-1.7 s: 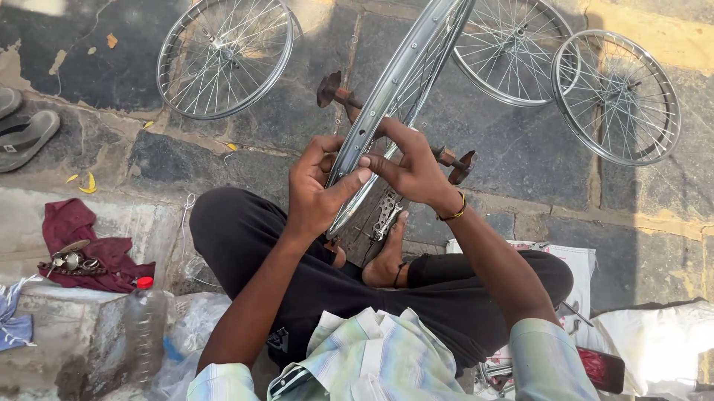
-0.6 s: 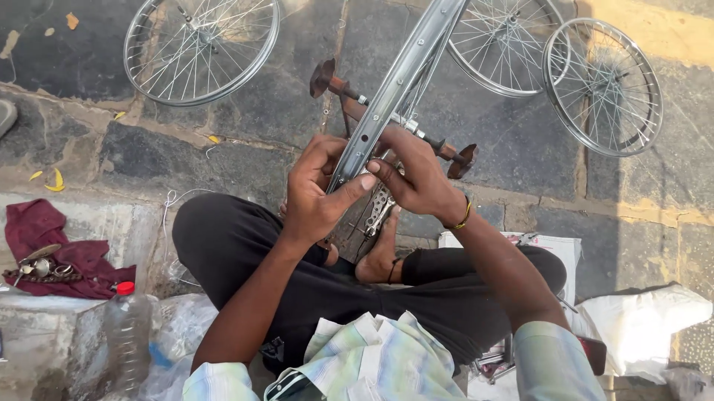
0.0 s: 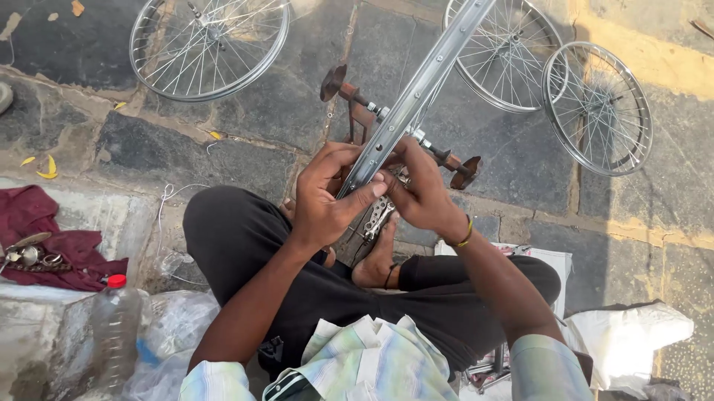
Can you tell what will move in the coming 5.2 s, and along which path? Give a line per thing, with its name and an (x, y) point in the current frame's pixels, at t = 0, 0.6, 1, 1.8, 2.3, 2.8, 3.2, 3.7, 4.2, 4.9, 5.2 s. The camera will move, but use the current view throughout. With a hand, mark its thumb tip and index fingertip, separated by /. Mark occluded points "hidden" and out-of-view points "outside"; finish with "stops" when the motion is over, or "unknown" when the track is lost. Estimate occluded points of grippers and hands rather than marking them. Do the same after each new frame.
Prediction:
silver spoked bicycle wheel: (408, 109) (408, 107) (408, 112) (407, 111) (408, 114) (410, 113) (410, 112) (407, 116) (407, 108) (359, 137) (361, 143)
small round metal spoke key: hidden hidden (403, 158) (394, 166) (407, 153) (391, 163) (388, 167) (382, 173) (382, 166) hidden hidden
left hand: (380, 185)/(373, 158) (378, 185)/(370, 146) (382, 182)/(374, 153) (380, 181)/(369, 146) (380, 189)/(359, 155) (381, 189)/(367, 155) (374, 193)/(373, 167) (373, 187)/(364, 152) (381, 176)/(377, 143) (268, 212)/(281, 216) (306, 240)/(301, 228)
right hand: (383, 170)/(389, 149) (365, 175)/(380, 166) (386, 168)/(389, 145) (369, 165)/(384, 154) (394, 168)/(406, 152) (376, 171)/(379, 145) (378, 181)/(388, 171) (383, 172)/(376, 135) (371, 168)/(385, 150) (356, 213)/(368, 225) (352, 203)/(366, 224)

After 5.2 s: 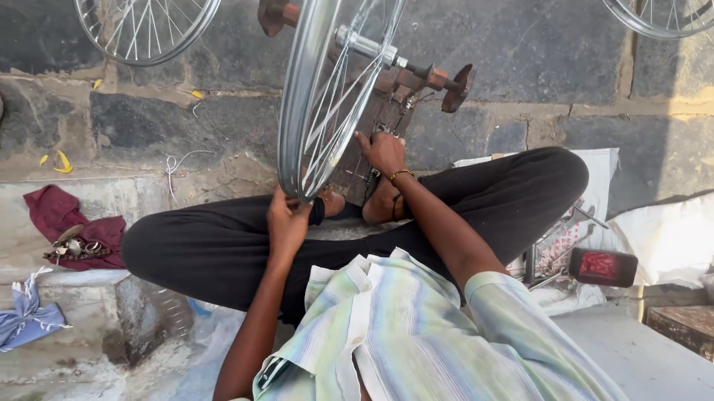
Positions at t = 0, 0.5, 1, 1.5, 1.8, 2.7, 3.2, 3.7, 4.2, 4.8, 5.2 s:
silver spoked bicycle wheel: (344, 61) (345, 65) (342, 60) (351, 69) (335, 65) (351, 55) (354, 57) (388, 31) (372, 3) (360, 61) (377, 70)
small round metal spoke key: hidden hidden hidden hidden hidden (309, 138) (316, 138) (330, 121) (345, 103) (351, 101) (411, 164)
left hand: (303, 194)/(296, 180) (328, 192)/(315, 180) (312, 188)/(298, 177) (340, 101)/(306, 73) (315, 197)/(302, 181) (308, 176)/(286, 144) (312, 165)/(281, 126) (338, 155)/(305, 113) (332, 150)/(317, 118) (338, 145)/(295, 77) (311, 147)/(313, 148)
right hand: (355, 133)/(375, 153) (353, 134)/(374, 157) (352, 135)/(372, 158) (352, 136)/(373, 158) (348, 134)/(370, 157) (306, 157)/(309, 126) (307, 136)/(310, 120) (328, 135)/(330, 110) (346, 125)/(318, 88) (352, 118)/(352, 101) (407, 169)/(406, 165)

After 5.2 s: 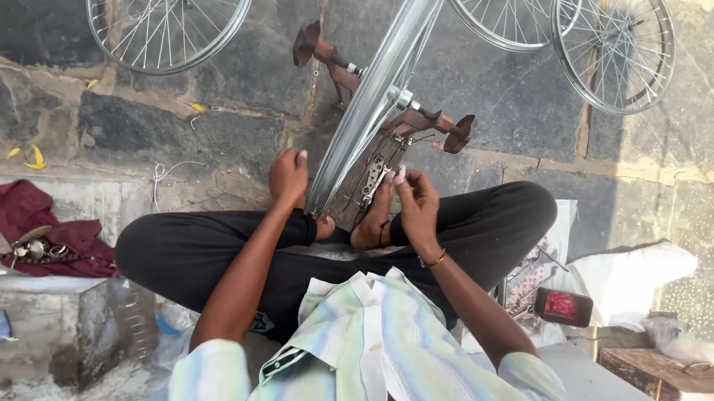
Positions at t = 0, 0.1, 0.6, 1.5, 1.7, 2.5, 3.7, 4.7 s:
silver spoked bicycle wheel: (377, 95) (377, 95) (377, 95) (377, 95) (377, 95) (382, 82) (393, 80) (399, 76)
small round metal spoke key: (402, 174) (384, 177) (335, 208) (327, 211) (328, 209) (348, 169) (365, 130) (366, 144)
left hand: (306, 154)/(306, 156) (319, 150)/(313, 154) (323, 150)/(317, 157) (324, 153)/(317, 161) (325, 151)/(317, 160) (337, 203)/(320, 172) (352, 183)/(334, 143) (354, 171)/(340, 139)
right hand: (398, 178)/(397, 175) (380, 188)/(381, 183) (329, 217)/(341, 207) (317, 213)/(331, 210) (319, 214)/(332, 209) (348, 180)/(335, 149) (365, 137)/(377, 119) (349, 154)/(346, 118)

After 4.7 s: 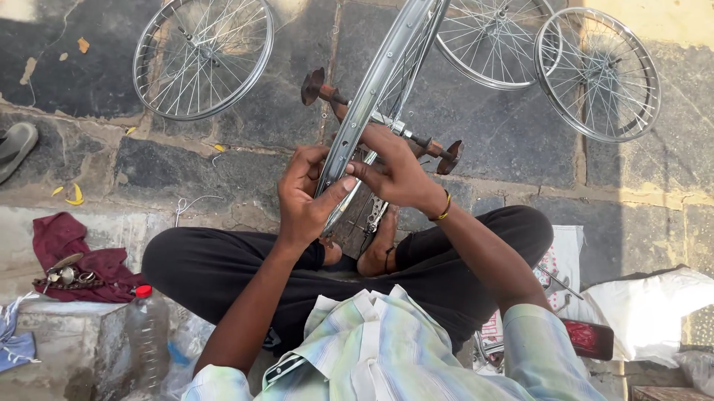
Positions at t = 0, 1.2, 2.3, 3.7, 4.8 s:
silver spoked bicycle wheel: (382, 102) (381, 100) (376, 105) (377, 114) (362, 135)
left hand: (348, 180)/(337, 156) (349, 170)/(335, 138) (346, 177)/(344, 160) (347, 176)/(331, 150) (303, 222)/(306, 218)
right hand: (345, 169)/(342, 139) (340, 162)/(352, 148) (349, 170)/(356, 154) (344, 164)/(352, 150) (359, 190)/(376, 208)

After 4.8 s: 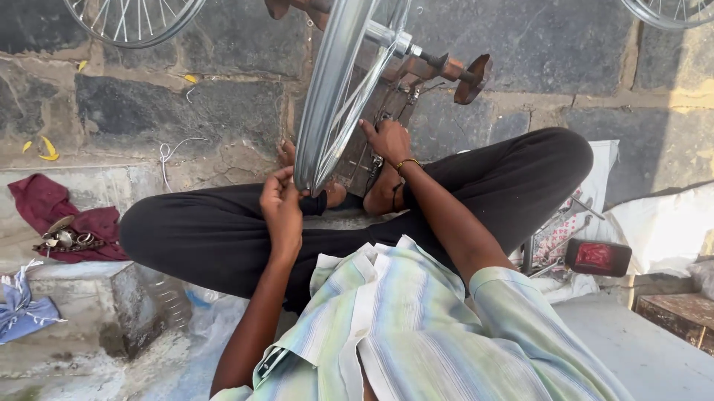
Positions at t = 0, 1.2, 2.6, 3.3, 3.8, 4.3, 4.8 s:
silver spoked bicycle wheel: (355, 61) (350, 63) (350, 52) (363, 49) (372, 54) (356, 36) (370, 51)
small round metal spoke key: hidden hidden (314, 167) (323, 137) (333, 143) (330, 121) (328, 112)
left hand: (294, 177)/(297, 171) (317, 187)/(291, 165) (319, 200)/(286, 163) (318, 160)/(294, 127) (324, 161)/(306, 114) (317, 153)/(281, 120) (318, 153)/(269, 113)
right hand: (360, 122)/(381, 141) (356, 125)/(375, 148) (320, 181)/(315, 159) (311, 148)/(291, 102) (325, 144)/(331, 123) (329, 141)/(312, 108) (316, 126)/(317, 100)

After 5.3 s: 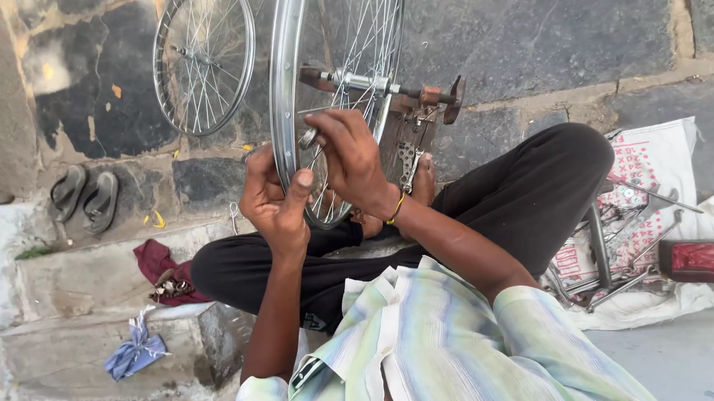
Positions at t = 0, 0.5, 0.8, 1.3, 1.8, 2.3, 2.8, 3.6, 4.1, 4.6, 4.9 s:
silver spoked bicycle wheel: (338, 87) (330, 81) (339, 86) (322, 84) (315, 102) (326, 100) (330, 101) (329, 101) (312, 108) (351, 104) (349, 106)
small round metal spoke key: (308, 137) (297, 152) (303, 140) (313, 121) (324, 101) (310, 148) (316, 140) (307, 147) (300, 116) (398, 150) hidden
left hand: (306, 175)/(286, 153) (295, 177)/(269, 150) (301, 174)/(285, 157) (304, 178)/(285, 159) (212, 183)/(254, 140) (272, 163)/(277, 164) (272, 160)/(280, 148) (267, 157)/(276, 138) (257, 129)/(230, 88) (293, 206)/(309, 198) (288, 196)/(292, 187)
right hand: (320, 140)/(310, 120) (305, 166)/(284, 124) (312, 167)/(290, 139) (310, 169)/(294, 133) (329, 124)/(326, 108) (304, 170)/(316, 132) (310, 153)/(304, 129) (297, 162)/(300, 122) (304, 127)/(298, 111) (394, 153)/(410, 158) (378, 152)/(402, 165)

